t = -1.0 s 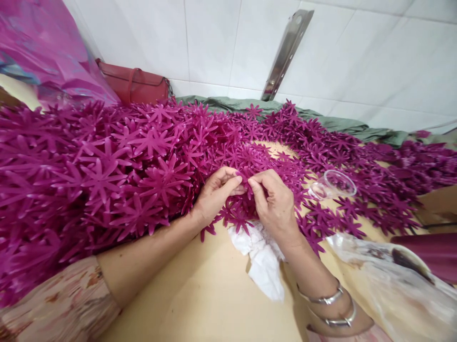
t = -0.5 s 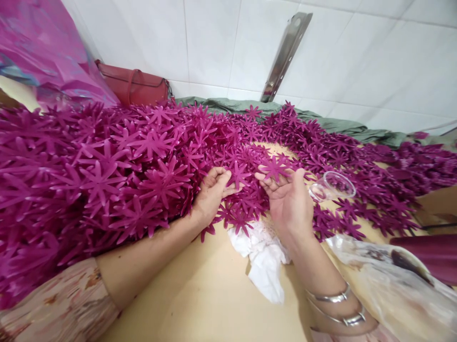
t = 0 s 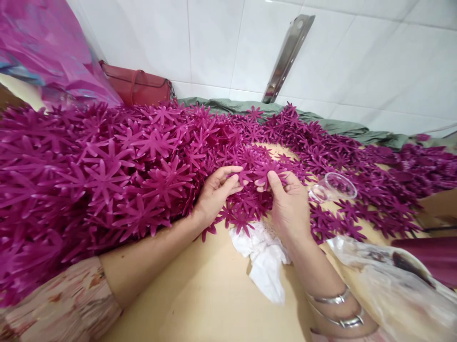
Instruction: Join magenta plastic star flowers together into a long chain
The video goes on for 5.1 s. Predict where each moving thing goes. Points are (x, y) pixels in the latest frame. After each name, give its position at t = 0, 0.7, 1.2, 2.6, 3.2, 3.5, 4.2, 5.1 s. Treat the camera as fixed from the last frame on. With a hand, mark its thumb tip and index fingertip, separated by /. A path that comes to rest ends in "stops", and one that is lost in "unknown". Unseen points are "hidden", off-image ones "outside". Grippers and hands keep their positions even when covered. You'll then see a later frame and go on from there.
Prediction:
magenta plastic star flower: (269, 174) (270, 175) (282, 171) hidden hidden hidden hidden hidden
left hand: (242, 175)/(241, 169) (238, 173)/(237, 176) (240, 174)/(239, 177) (251, 187)/(250, 182) (239, 178)/(238, 173) (237, 177)/(246, 168) (242, 178)/(240, 170) (249, 180)/(245, 183)
right hand: (269, 171)/(267, 178) (277, 171)/(274, 182) (283, 172)/(286, 160) (252, 181)/(254, 189) (279, 171)/(282, 174) (272, 175)/(278, 166) (259, 180)/(259, 172) (252, 182)/(252, 184)

